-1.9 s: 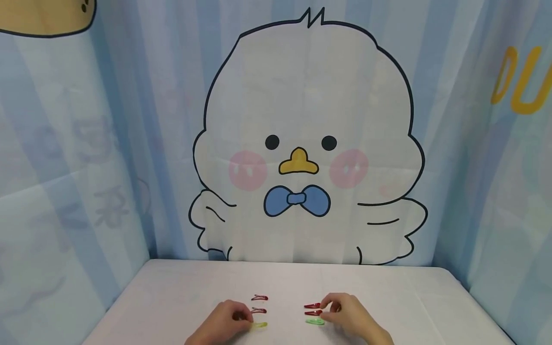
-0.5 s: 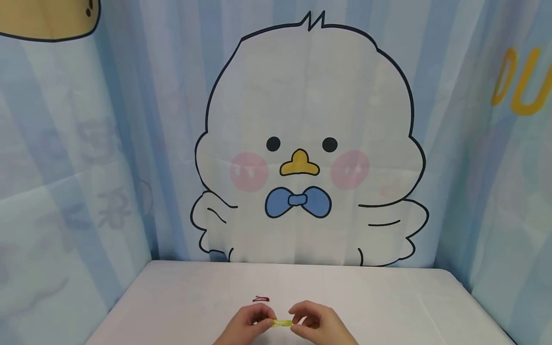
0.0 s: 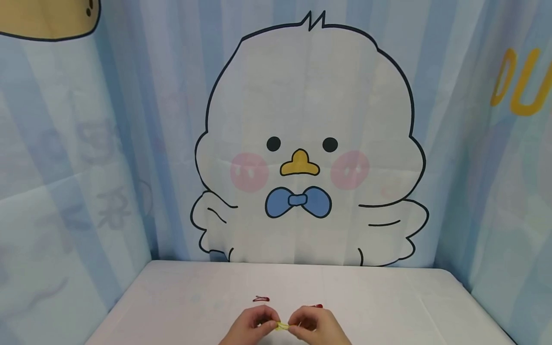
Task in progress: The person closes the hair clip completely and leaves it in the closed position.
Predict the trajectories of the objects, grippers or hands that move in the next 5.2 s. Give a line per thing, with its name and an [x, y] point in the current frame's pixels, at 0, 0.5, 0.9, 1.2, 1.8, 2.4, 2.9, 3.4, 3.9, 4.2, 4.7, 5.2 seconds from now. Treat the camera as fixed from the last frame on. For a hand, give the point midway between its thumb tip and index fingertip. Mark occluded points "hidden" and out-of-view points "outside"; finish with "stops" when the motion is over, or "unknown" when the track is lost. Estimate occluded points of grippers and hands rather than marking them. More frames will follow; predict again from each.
yellow snap hair clip: [283, 326] [285, 322] [286, 320] [287, 319] [289, 317] [291, 321] [301, 310] [309, 311] [317, 326] [316, 333] stops
left hand: [281, 319] [282, 314] [283, 316] [283, 316] [283, 315] [282, 313] [262, 299] [251, 301] [253, 307] stops
right hand: [290, 324] [291, 321] [293, 316] [293, 315] [292, 315] [291, 318] [303, 309] [310, 311] [319, 324] [320, 329] [320, 331] [319, 321]

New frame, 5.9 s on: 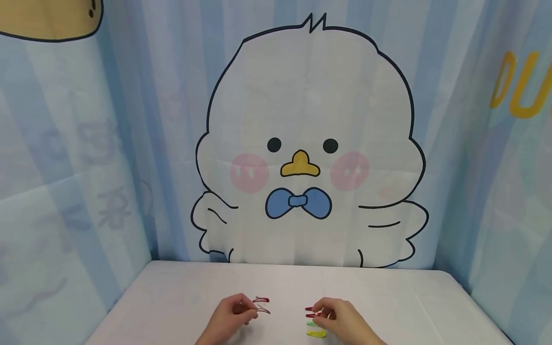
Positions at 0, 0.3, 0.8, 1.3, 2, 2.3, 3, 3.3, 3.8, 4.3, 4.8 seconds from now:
red snap hair clip: [262, 310] [265, 311] [273, 313] [279, 317] [285, 323] [286, 321] [284, 323] [285, 323] [288, 320] [289, 314] [293, 312]
left hand: [258, 308] [262, 309] [268, 310] [273, 313] [280, 319] [282, 318] [281, 319] [282, 321] [282, 317] [273, 306] [261, 300]
right hand: [314, 315] [313, 318] [308, 314] [295, 310] [290, 319] [291, 318] [290, 321] [291, 320] [289, 318] [294, 313] [297, 311]

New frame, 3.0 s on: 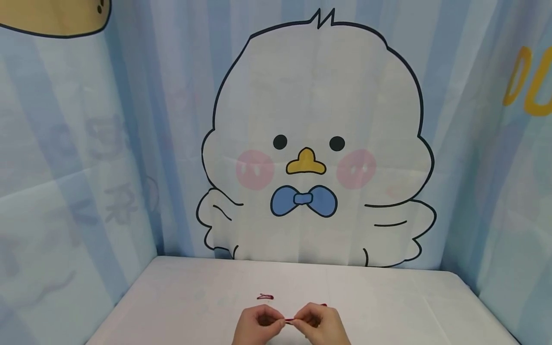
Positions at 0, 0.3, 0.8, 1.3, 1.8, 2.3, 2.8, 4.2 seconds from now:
red snap hair clip: [289, 321] [290, 321] [293, 318] [294, 311] [298, 310] [306, 314] [311, 322] outside
left hand: [285, 317] [286, 318] [286, 314] [278, 304] [265, 297] [258, 288] [256, 288] [260, 294]
right hand: [294, 319] [296, 318] [294, 316] [298, 311] [302, 309] [309, 312] [315, 321] [325, 342]

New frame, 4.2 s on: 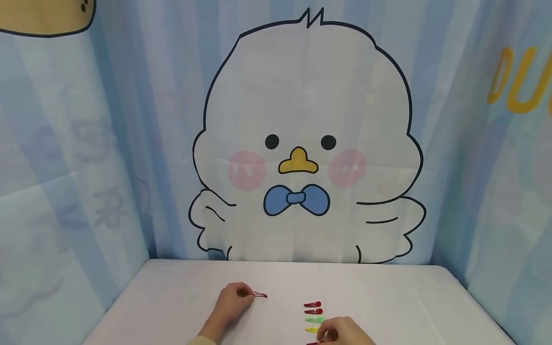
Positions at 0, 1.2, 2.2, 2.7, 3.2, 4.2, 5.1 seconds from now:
red snap hair clip: [260, 295] [269, 298] [281, 308] [284, 313] [284, 315] [284, 318] [288, 318]
left hand: [255, 294] [265, 297] [274, 305] [279, 311] stops
right hand: [320, 340] [312, 310] [297, 303] [290, 307] [291, 311] [291, 315] [289, 316]

